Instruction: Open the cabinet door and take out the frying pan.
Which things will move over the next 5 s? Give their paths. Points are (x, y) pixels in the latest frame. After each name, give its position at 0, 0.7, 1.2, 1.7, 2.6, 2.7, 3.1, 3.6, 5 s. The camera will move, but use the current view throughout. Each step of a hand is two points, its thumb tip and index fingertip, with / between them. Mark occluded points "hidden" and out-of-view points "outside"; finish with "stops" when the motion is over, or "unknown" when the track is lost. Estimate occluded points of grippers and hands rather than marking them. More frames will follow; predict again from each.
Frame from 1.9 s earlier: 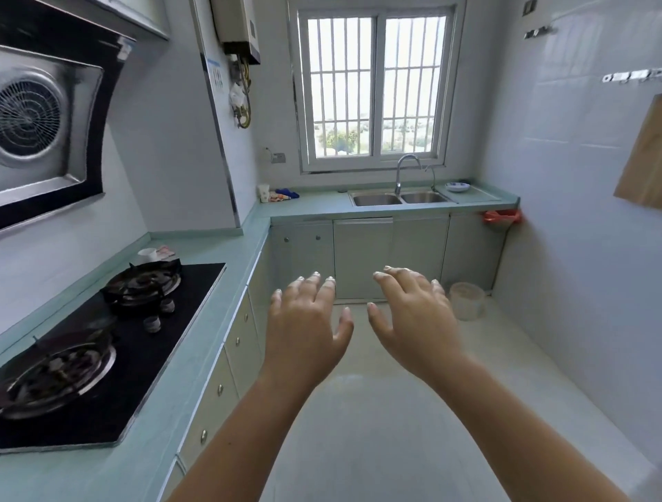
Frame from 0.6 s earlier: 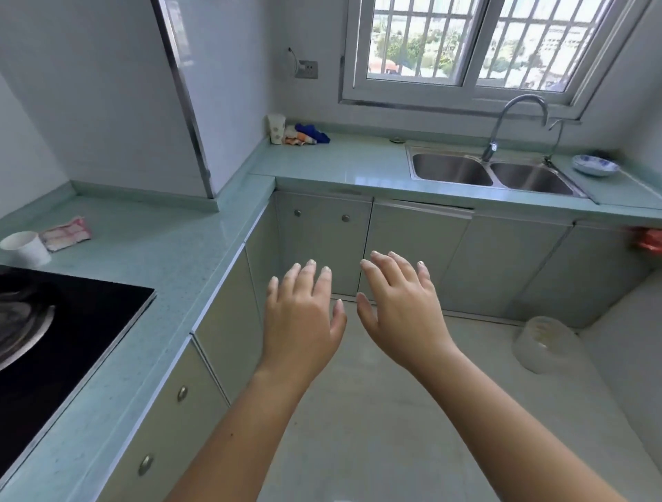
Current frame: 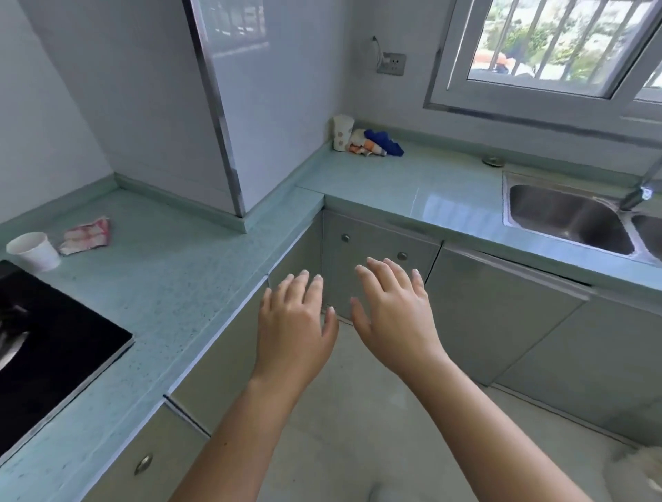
olive-green cabinet door: (222, 362) (222, 362) (222, 362) (222, 362) (238, 355) (238, 353) (240, 349) (247, 360) (243, 455)
left hand: (329, 313)/(316, 298) (261, 249)/(249, 239) (246, 289)/(247, 280) (256, 301)/(249, 300) (258, 283)/(245, 290) (259, 282)/(242, 291) (266, 281)/(257, 286) (287, 294)/(277, 301) (310, 443)/(281, 459)
right hand: (358, 300)/(364, 281) (279, 231)/(277, 228) (272, 260)/(265, 259) (284, 280)/(275, 278) (284, 281)/(275, 276) (284, 280)/(275, 276) (289, 279)/(279, 274) (303, 291)/(293, 286) (316, 405)/(298, 402)

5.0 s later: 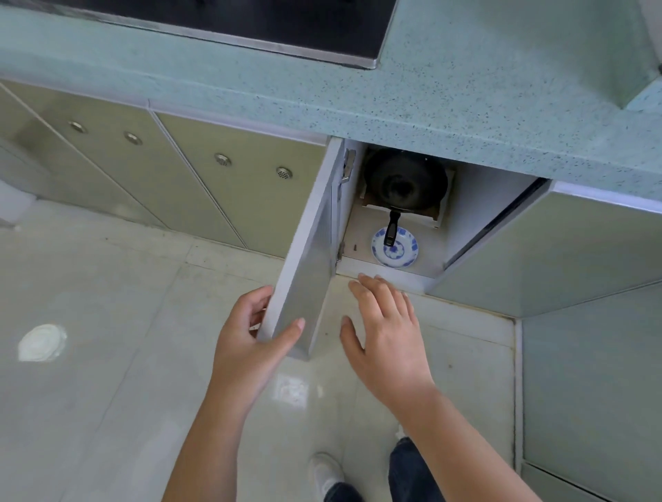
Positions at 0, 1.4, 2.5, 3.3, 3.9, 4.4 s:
black frying pan: (404, 181) (404, 181) (403, 195) (398, 194) (403, 205) (406, 216)
left hand: (300, 318)/(277, 283) (390, 255)/(385, 242) (396, 231)/(393, 224) (398, 235)/(394, 224) (400, 257)/(396, 243) (411, 284)/(402, 268)
right hand: (350, 317)/(353, 291) (403, 249)/(404, 235) (390, 219)/(393, 216) (387, 222)/(386, 225) (389, 237)/(389, 242) (392, 262)/(391, 267)

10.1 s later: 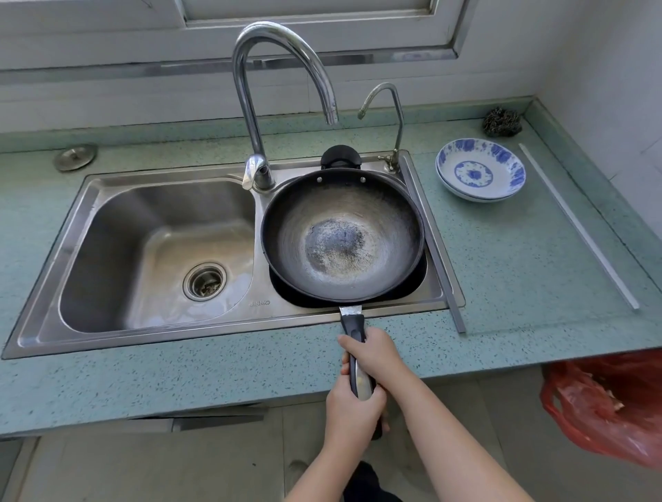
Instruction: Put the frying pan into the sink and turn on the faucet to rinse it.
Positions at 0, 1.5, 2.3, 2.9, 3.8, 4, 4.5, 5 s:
left hand: (380, 383)/(373, 376) (270, 227)/(257, 209) (257, 194)/(248, 182) (263, 182)/(251, 161) (263, 188)/(252, 174) (262, 185)/(251, 169) (265, 218)/(256, 199) (308, 272)/(298, 244)
right hand: (339, 336)/(347, 347) (320, 242)/(332, 212) (290, 236)/(306, 211) (291, 223)/(310, 218) (284, 228)/(304, 226) (281, 220)/(300, 200) (292, 247)/(313, 235) (335, 282)/(354, 246)

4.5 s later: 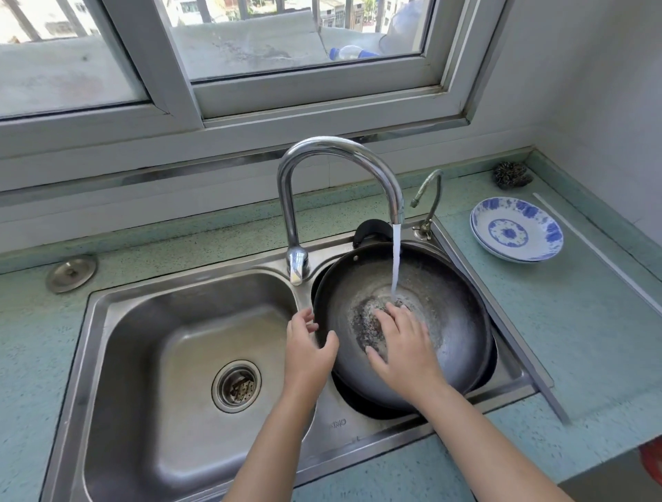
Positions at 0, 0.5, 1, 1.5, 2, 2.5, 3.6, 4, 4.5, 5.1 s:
black frying pan: (401, 321) (401, 321) (401, 321) (401, 320) (398, 320) (400, 322) (414, 319) (425, 317) (412, 308) (402, 304)
left hand: (330, 328)/(312, 305) (412, 401)/(389, 364) outside/(471, 481) outside outside outside outside outside outside outside
right hand: (369, 359)/(380, 334) (436, 401)/(441, 350) (513, 483)/(500, 421) (482, 484)/(474, 450) (455, 464)/(458, 474) (443, 467)/(462, 478) (461, 489)/(483, 499) (483, 483)/(498, 499) (474, 467)/(470, 483) (443, 457)/(465, 473)

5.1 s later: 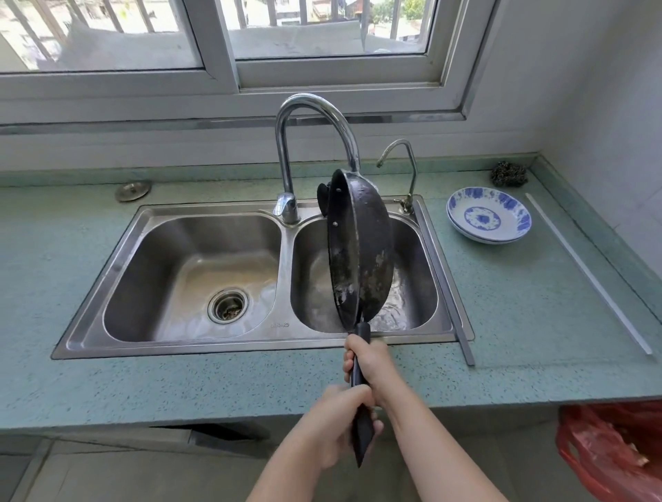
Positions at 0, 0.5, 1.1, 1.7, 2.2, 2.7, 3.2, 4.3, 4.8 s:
black frying pan: (359, 248) (363, 245) (346, 244) (350, 247) (355, 248) (354, 250) (358, 248) (352, 247) (349, 246)
left hand: (370, 412)/(372, 409) (398, 408)/(396, 402) (396, 407)/(382, 403) (407, 407)/(405, 398) (407, 412)/(401, 408) (399, 416)/(394, 410) (386, 417)/(387, 414) (369, 391)/(371, 389) (378, 385)/(375, 386)
right hand: (343, 345)/(349, 351) (367, 340)/(370, 347) (354, 333)/(363, 335) (363, 338)/(373, 341) (365, 339)/(377, 340) (361, 341)/(371, 345) (361, 351)/(365, 355) (338, 341)/(352, 345) (339, 336)/(357, 339)

